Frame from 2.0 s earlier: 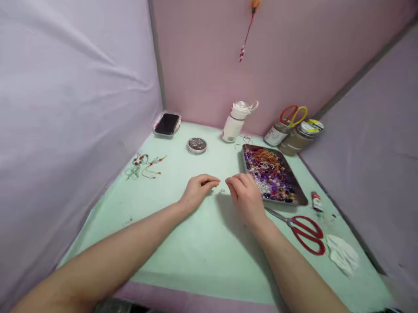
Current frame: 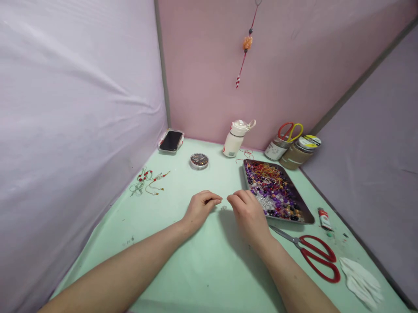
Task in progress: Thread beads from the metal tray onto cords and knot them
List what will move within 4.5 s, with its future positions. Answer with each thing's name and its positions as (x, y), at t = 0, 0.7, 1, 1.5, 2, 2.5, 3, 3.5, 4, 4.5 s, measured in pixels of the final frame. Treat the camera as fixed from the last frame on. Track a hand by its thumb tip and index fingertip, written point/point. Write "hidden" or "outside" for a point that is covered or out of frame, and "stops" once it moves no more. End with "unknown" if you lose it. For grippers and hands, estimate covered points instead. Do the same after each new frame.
clear cord with small clear bead cluster: (222, 204) (223, 205) (223, 204) (224, 206) (224, 205) (222, 204) (221, 202) (219, 203) (221, 202) (215, 196)
left hand: (219, 200)/(223, 202) (220, 200)/(224, 202) (220, 201)/(224, 202) (220, 201)/(224, 202) (222, 202)/(225, 203) (223, 201)/(224, 203) (222, 196)/(221, 197) (218, 194)/(217, 196) (218, 190)/(215, 193) (209, 183)/(208, 186)

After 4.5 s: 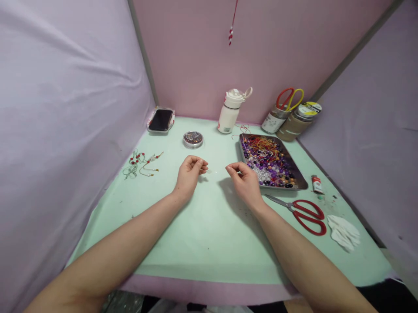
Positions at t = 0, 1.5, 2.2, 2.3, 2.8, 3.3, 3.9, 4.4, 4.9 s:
clear cord with small clear bead cluster: (210, 172) (214, 177) (218, 176) stops
left hand: (203, 160)/(202, 163) (203, 161)/(201, 164) (218, 176)/(217, 178) (217, 176)/(217, 177) (217, 173)/(218, 175) (217, 174)/(217, 177) (215, 178)/(215, 179) (215, 177)/(214, 178) (216, 174)/(212, 175)
right hand: (229, 167)/(227, 172) (232, 167)/(233, 171) (228, 164)/(230, 168) (228, 165)/(230, 168) (230, 163)/(230, 168) (219, 174)/(219, 175) (218, 179)/(219, 179) (220, 177)/(222, 178) (229, 170)/(232, 173)

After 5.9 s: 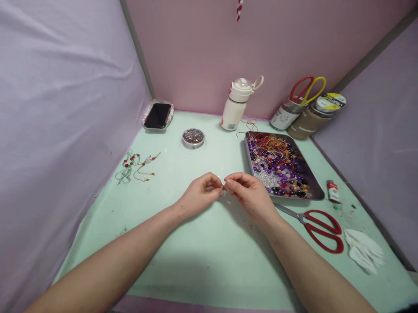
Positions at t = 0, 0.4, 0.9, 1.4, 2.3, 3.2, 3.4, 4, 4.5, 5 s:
left hand: (223, 191)/(222, 188) (229, 194)/(226, 185) (227, 189)/(224, 185) (229, 190)/(225, 185) (227, 189)/(227, 189) (225, 189)/(225, 181) (223, 186)/(224, 182) (224, 185)/(223, 187) (223, 183)/(221, 186) (220, 178)/(217, 180)
right hand: (226, 181)/(226, 181) (236, 172)/(237, 170) (235, 172)/(236, 170) (235, 172)/(236, 171) (231, 177)/(232, 175) (222, 185)/(220, 184) (222, 184)/(226, 180) (220, 188)/(229, 182) (219, 189)/(223, 184) (223, 184)/(226, 181)

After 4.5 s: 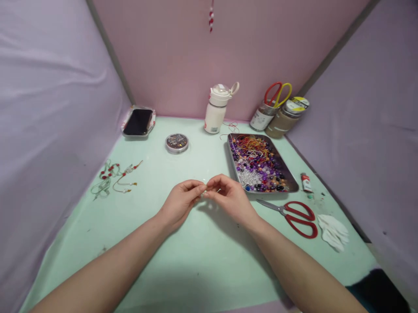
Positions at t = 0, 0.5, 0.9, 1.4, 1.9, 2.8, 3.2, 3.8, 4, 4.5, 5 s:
clear cord with small clear bead cluster: (205, 190) (207, 189) (205, 191) (205, 190) (207, 195) (209, 196) (211, 202) (213, 210) (212, 210) (213, 209) (215, 206)
small clear bead: hidden hidden hidden hidden hidden hidden (249, 166) (218, 188) (217, 189) (217, 189) (218, 193)
left hand: (208, 186)/(206, 190) (205, 182)/(203, 184) (206, 183)/(204, 183) (207, 185)/(206, 189) (211, 189)/(208, 193) (213, 190)/(210, 195) (216, 197)/(212, 201) (219, 205)/(216, 209) stops
right hand: (204, 193)/(208, 187) (208, 187)/(211, 184) (208, 188)/(212, 185) (208, 190)/(210, 186) (267, 169)/(262, 172) (256, 174)/(254, 179) (252, 168)/(249, 167) (222, 189)/(220, 184) (222, 188)/(220, 184) (222, 189)/(220, 185) (221, 192)/(221, 184)

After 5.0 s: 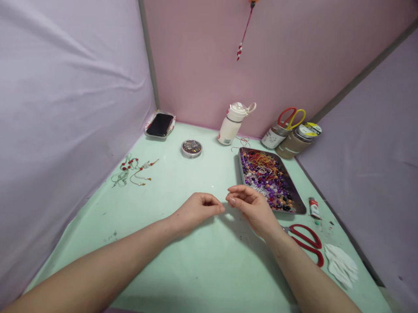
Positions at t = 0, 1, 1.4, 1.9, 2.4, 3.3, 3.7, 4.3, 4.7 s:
clear cord with small clear bead cluster: (223, 211) (226, 210) (226, 218) hidden hidden (223, 220) (222, 210) (226, 205) (226, 202)
left hand: (226, 209)/(223, 213) (227, 211)/(228, 208) (227, 215)/(228, 220) (224, 220)/(221, 228) (221, 222)/(218, 229) (224, 217)/(220, 224) (225, 204)/(224, 211) (227, 211)/(229, 211) (227, 209)/(226, 203)
right hand: (230, 199)/(230, 192) (230, 201)/(230, 204) (226, 201)/(227, 207) (219, 207)/(218, 212) (218, 209)/(217, 214) (220, 203)/(221, 208) (228, 195)/(222, 197) (228, 198)/(227, 202) (238, 187)/(237, 189)

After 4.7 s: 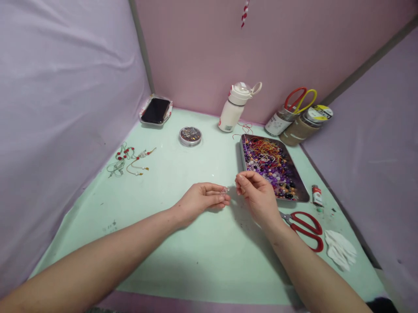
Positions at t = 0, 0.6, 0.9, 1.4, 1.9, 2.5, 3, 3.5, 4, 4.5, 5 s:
clear cord with small clear bead cluster: (227, 190) (228, 190) (228, 191) (228, 192) (227, 192) (217, 192) (216, 189) stops
left hand: (228, 198)/(226, 191) (227, 196)/(228, 191) (227, 196)/(228, 192) (229, 195)/(227, 195) (228, 198)/(228, 188) (217, 190)/(223, 187) (216, 188)/(219, 184) stops
right hand: (239, 176)/(238, 177) (240, 176)/(239, 177) (240, 177)/(238, 177) (238, 179)/(237, 178) (236, 183)/(235, 185) (226, 192)/(223, 195) (226, 187)/(224, 190) (230, 187)/(227, 191) stops

